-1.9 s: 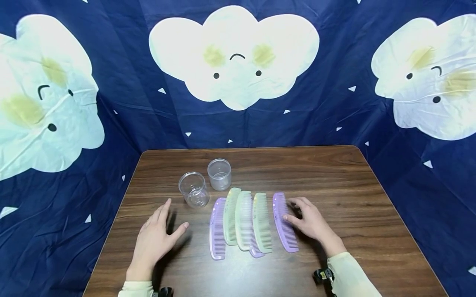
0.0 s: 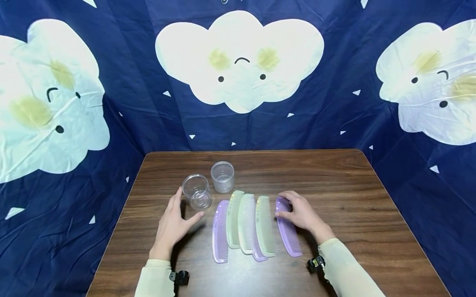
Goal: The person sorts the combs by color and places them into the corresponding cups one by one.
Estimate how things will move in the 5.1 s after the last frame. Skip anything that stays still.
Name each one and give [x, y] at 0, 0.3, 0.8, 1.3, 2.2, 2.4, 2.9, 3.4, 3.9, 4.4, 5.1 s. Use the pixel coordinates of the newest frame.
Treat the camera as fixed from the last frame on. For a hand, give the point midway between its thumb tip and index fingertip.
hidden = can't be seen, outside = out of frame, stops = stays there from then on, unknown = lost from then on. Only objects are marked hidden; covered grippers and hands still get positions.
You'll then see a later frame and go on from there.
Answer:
light green comb: [264, 225] [264, 225] [264, 225] [264, 225] [264, 227] [264, 227] [263, 227] [266, 229] [268, 229] [273, 230] [270, 217]
right hand: [271, 205] [267, 204] [259, 203] [253, 204] [252, 206] [253, 205] [255, 205] [263, 202] [268, 203] [273, 203] [275, 196]

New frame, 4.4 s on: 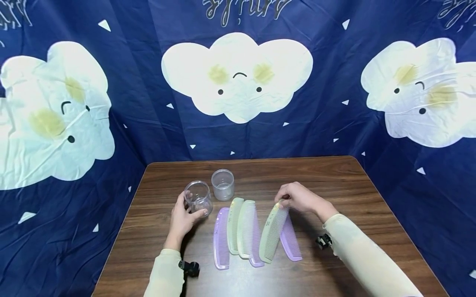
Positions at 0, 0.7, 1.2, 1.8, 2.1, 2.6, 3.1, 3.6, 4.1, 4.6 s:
light green comb: [272, 232] [269, 218] [258, 197] [240, 182] [230, 180] [217, 179] [210, 181] [204, 180] [202, 183] [203, 188]
right hand: [272, 206] [274, 198] [265, 181] [249, 169] [241, 167] [225, 167] [214, 167] [204, 163] [198, 167] [193, 169]

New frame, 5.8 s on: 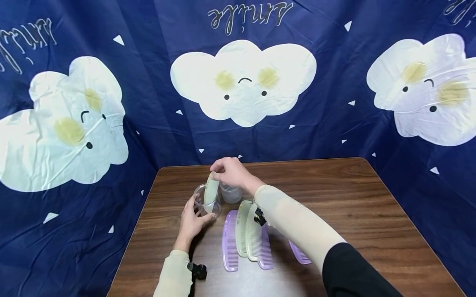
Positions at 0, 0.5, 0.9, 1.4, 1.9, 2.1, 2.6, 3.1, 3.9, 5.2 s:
right hand: [205, 175] [217, 173] [224, 182] [232, 191] [239, 199] [241, 200] [245, 203] [247, 205] [247, 209] [251, 207]

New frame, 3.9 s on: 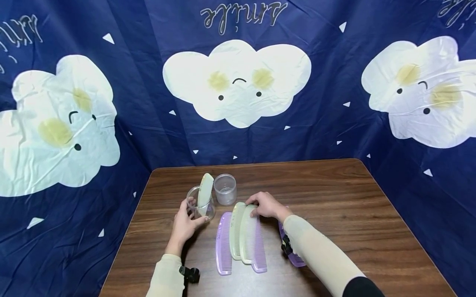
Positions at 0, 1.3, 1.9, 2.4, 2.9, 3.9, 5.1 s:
light green comb: [248, 234] [249, 233] [247, 231] [245, 229] [247, 219] [240, 204] [215, 189]
right hand: [241, 211] [245, 209] [244, 206] [243, 203] [245, 197] [241, 184] [221, 171]

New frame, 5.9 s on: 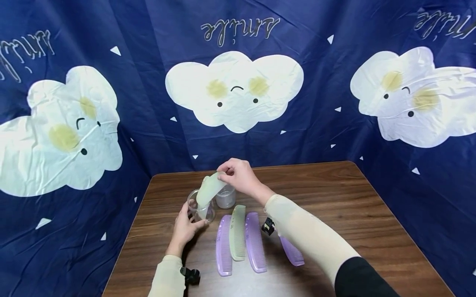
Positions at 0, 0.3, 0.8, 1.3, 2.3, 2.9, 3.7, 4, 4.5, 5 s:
light green comb: [210, 189] [208, 191] [206, 192] [204, 195] stops
right hand: [211, 174] [207, 174] [200, 176] [198, 176] [198, 182] [205, 179] [218, 188] [221, 193] [224, 200] [227, 205]

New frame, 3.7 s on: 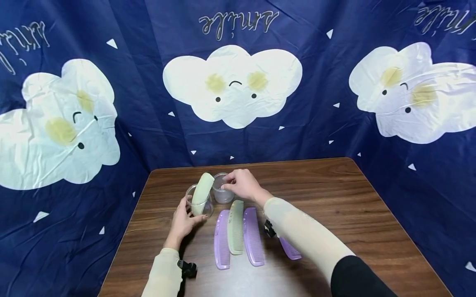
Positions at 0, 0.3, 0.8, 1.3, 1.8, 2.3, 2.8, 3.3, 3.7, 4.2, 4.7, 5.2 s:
light green comb: [236, 227] [236, 227] [236, 227] [236, 227] [235, 228] [235, 228] [237, 229] [240, 229] [246, 228] [250, 224] [250, 222] [247, 220]
right hand: [216, 184] [219, 188] [222, 195] [225, 200] [226, 203] [226, 206] [227, 203] [231, 200] [239, 199] [238, 197] [240, 196] [245, 194]

